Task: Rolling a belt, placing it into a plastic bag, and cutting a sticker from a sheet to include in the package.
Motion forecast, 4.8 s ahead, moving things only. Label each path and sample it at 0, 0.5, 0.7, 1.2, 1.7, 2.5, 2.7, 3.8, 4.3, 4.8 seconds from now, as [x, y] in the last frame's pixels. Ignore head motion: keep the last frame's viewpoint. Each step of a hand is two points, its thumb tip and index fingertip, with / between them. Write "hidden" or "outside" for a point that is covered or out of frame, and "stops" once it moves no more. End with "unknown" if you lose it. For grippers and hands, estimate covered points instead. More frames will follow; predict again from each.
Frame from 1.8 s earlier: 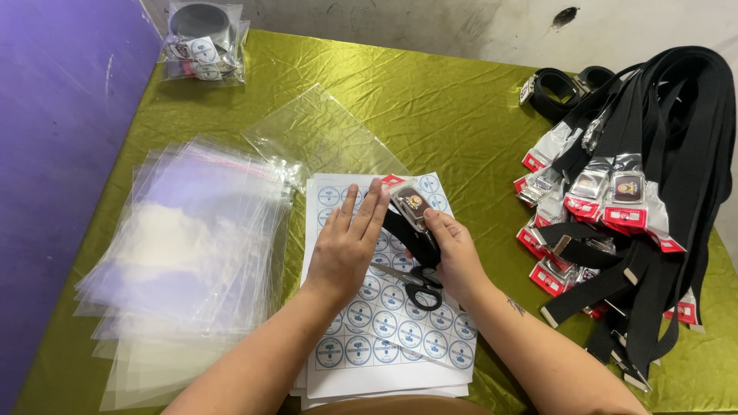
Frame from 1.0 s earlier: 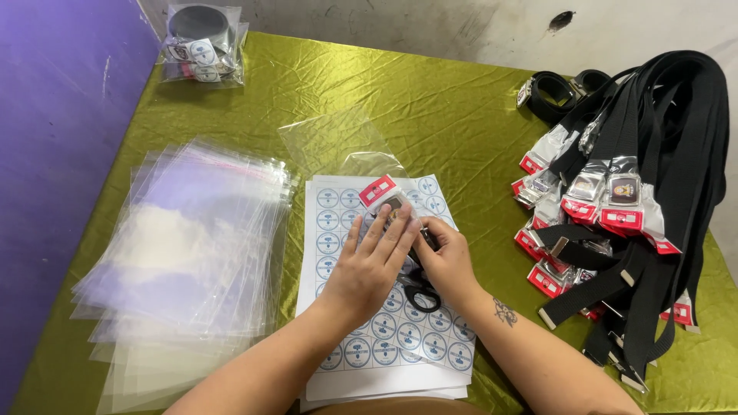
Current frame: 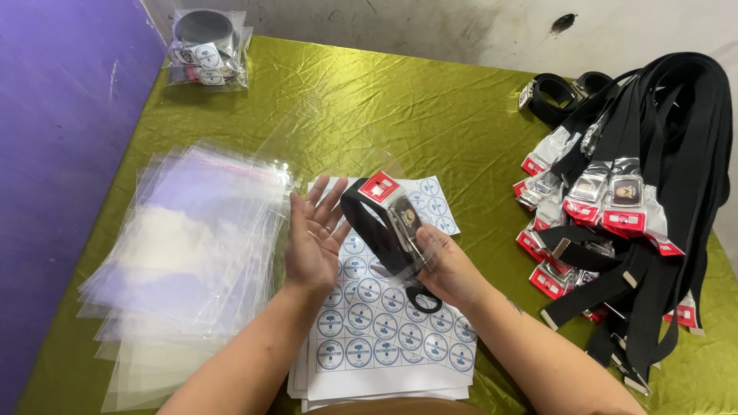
black belt with metal buckle and red tag: [383, 221] [380, 221] [377, 220] [382, 216] [381, 219] [367, 212] [367, 210] [372, 214] stops
clear plastic bag: [340, 179] [339, 194] [339, 197] [363, 198] [376, 207] [383, 220] stops
left hand: [289, 195]/[324, 176] [346, 210]/[353, 189] [345, 208]/[332, 184] [385, 226]/[380, 209] [343, 208]/[345, 192] [352, 213]/[361, 204] [349, 210]/[355, 202] [355, 215]/[355, 196] [353, 216]/[354, 193] [360, 221]/[357, 201]
right hand: [416, 232]/[391, 225] [402, 244]/[391, 239] [393, 253]/[394, 232] [390, 251]/[390, 229] [389, 254]/[390, 230] [381, 262]/[384, 229] [389, 249]/[387, 233] [382, 262]/[392, 239] [380, 263]/[379, 249] [377, 262]/[388, 254]

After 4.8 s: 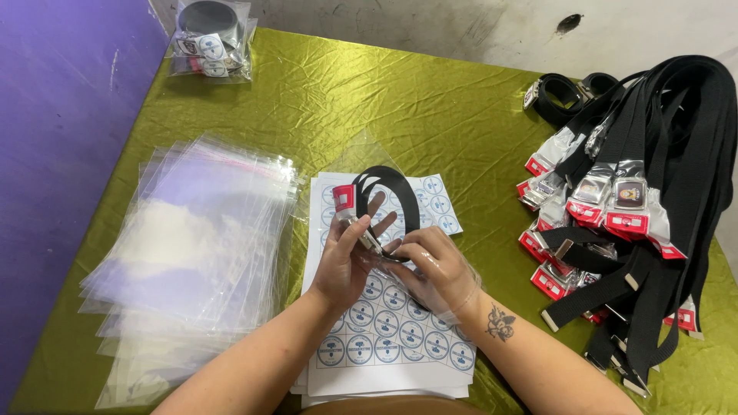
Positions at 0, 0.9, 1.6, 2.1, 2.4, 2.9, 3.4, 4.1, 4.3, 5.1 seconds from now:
black belt with metal buckle and red tag: [381, 212] [385, 201] [379, 207] [380, 209] [382, 208] [383, 209] [384, 209] [385, 212] [384, 207] [367, 188]
clear plastic bag: [386, 217] [395, 215] [397, 219] [399, 219] [401, 220] [402, 219] [402, 220] [405, 220] [404, 216] [394, 197]
stack of clear plastic bags: [191, 262] [191, 262] [191, 262] [191, 262] [187, 258] [188, 240] [186, 247] [175, 234] stops
left hand: [365, 219]/[363, 198] [356, 217]/[341, 198] [310, 130]/[315, 109] [298, 334]/[262, 256] [263, 319]/[249, 271] [290, 309]/[246, 239] [267, 298]/[254, 274] [354, 270]/[340, 213] [367, 248]/[353, 186] [361, 241]/[369, 202]
right hand: [382, 260]/[393, 253] [399, 248]/[392, 239] [397, 249]/[399, 236] [401, 248]/[403, 237] [402, 247]/[403, 237] [400, 249]/[406, 237] [401, 248]/[407, 236] [400, 248]/[411, 238] [402, 243]/[400, 230] [442, 207]/[431, 192]

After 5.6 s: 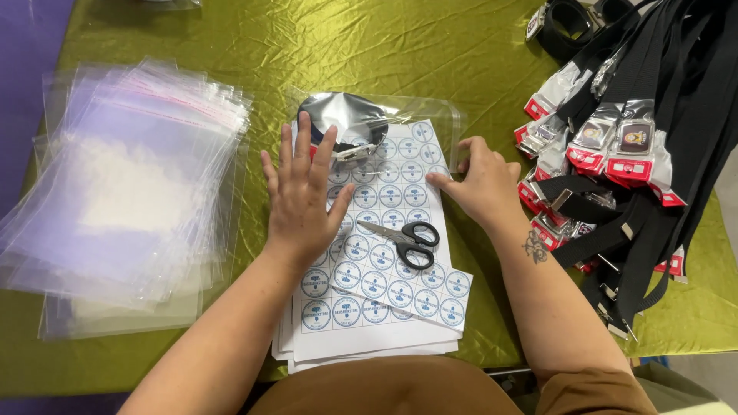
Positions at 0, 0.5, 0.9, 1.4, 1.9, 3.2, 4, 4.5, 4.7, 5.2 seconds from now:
short strip of round blue stickers: [431, 150] [467, 126] [377, 212] [329, 171] [317, 167] [350, 191] [353, 194] [355, 194] [356, 195] [378, 221]
left hand: [350, 184]/[334, 130] [350, 186]/[346, 142] [389, 213]/[381, 205] [344, 183]/[340, 176] [344, 190]/[346, 185] [371, 212]/[353, 226] [369, 211]/[359, 221] [368, 209]/[354, 220] [368, 209]/[353, 221] [335, 195]/[337, 173]
right hand: [427, 178]/[460, 152] [498, 138]/[495, 130] [406, 217]/[402, 199] [424, 254]/[421, 235] [400, 274]/[397, 246] [398, 267]/[379, 240] [395, 265]/[378, 241] [390, 261]/[389, 255] [390, 260]/[387, 254] [413, 262]/[425, 257]

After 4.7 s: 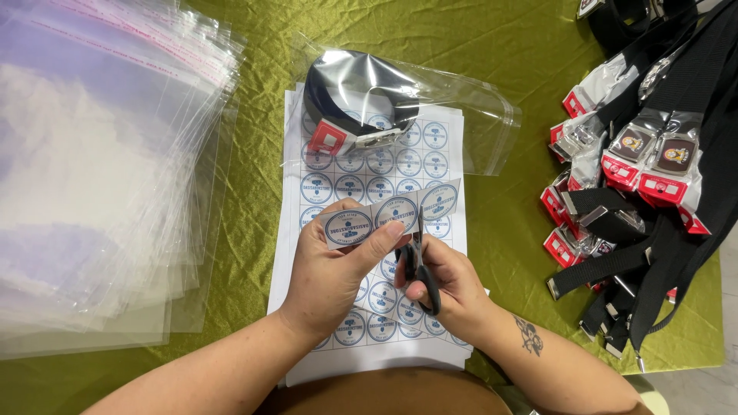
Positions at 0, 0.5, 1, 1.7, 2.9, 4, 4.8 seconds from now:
black-handled scissors: [419, 263] [442, 259] [451, 276] [456, 276] [458, 258] [418, 257] [423, 260]
short strip of round blue stickers: [392, 217] [398, 234] [397, 263] [399, 264] [398, 274] [380, 261] [380, 261]
single round blue sticker: hidden hidden hidden [440, 228] [433, 220] [399, 206] [511, 153]
left hand: [397, 227]/[376, 241] [375, 225]/[373, 187] [414, 261]/[440, 236] [417, 264]/[439, 230] [425, 267]/[434, 216] [382, 204]/[380, 210] [367, 194]/[343, 131]
right hand: [415, 290]/[402, 269] [438, 289]/[447, 279] [453, 308]/[467, 291] [455, 302]/[473, 292] [450, 282]/[482, 271] [433, 263]/[432, 253] [524, 161]/[520, 148]

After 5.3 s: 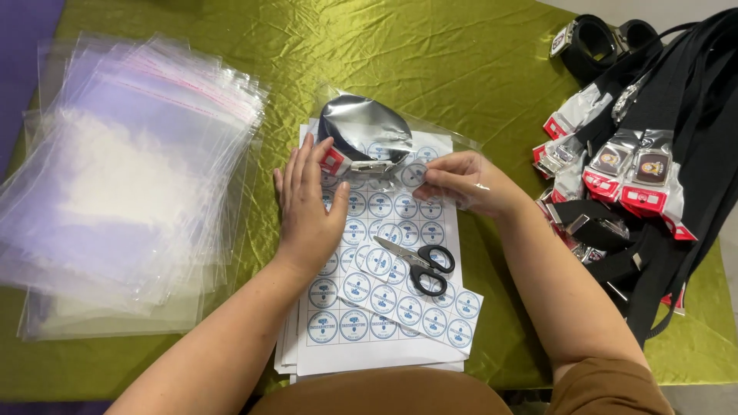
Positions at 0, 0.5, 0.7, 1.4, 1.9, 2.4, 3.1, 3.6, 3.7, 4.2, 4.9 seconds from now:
black belt with metal buckle and red tag: [363, 135] [370, 139] [369, 138] [369, 139] [370, 142] [371, 143] [372, 142] [374, 142] [375, 142] [380, 139] [395, 163]
clear plastic bag: [397, 148] [408, 156] [408, 155] [409, 157] [410, 158] [409, 159] [408, 160] [411, 160] [411, 160] [417, 142] [419, 144]
single round blue sticker: [414, 175] [387, 182] [380, 180] [363, 181] [363, 179] [360, 178] [354, 179] [357, 183] [360, 182] hidden hidden
left hand: [346, 185]/[331, 140] [362, 194]/[344, 145] [362, 194]/[346, 146] [366, 198]/[348, 147] [364, 198]/[343, 141] [359, 194]/[329, 137] [358, 195]/[331, 140] [358, 199]/[334, 143] [357, 199]/[335, 142] [379, 207]/[348, 153] [406, 240]/[398, 197]
right hand: [429, 179]/[417, 177] [402, 183]/[398, 172] [399, 183]/[393, 176] [385, 184]/[385, 171] [393, 185]/[387, 179] [392, 191]/[377, 181] [394, 190]/[373, 172] [399, 190]/[380, 180] [405, 186]/[387, 178] [541, 141]/[537, 122] [445, 149]/[444, 151]

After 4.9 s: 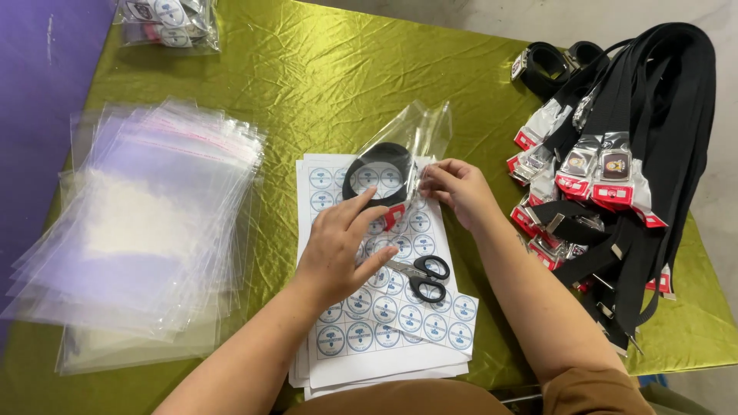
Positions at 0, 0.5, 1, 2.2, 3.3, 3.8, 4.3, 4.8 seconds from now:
black belt with metal buckle and red tag: [382, 184] [388, 177] [373, 228] [366, 226] [360, 227] [350, 191] [358, 212] [371, 182]
clear plastic bag: [400, 165] [409, 135] [373, 184] [370, 183] [362, 219] [350, 182] [357, 207] [370, 185]
left hand: [397, 250]/[387, 212] [335, 193]/[320, 158] [328, 183]/[331, 185] [309, 177]/[312, 166] [303, 176]/[307, 178] [294, 177]/[331, 165] [311, 178]/[338, 183] [337, 188]/[345, 192]
right hand: [426, 168]/[426, 170] [458, 149]/[453, 157] [422, 172]/[417, 182] [426, 177]/[424, 167] [423, 180]/[418, 181] [430, 176]/[426, 177] [391, 205]/[384, 195] [408, 181]/[392, 185]

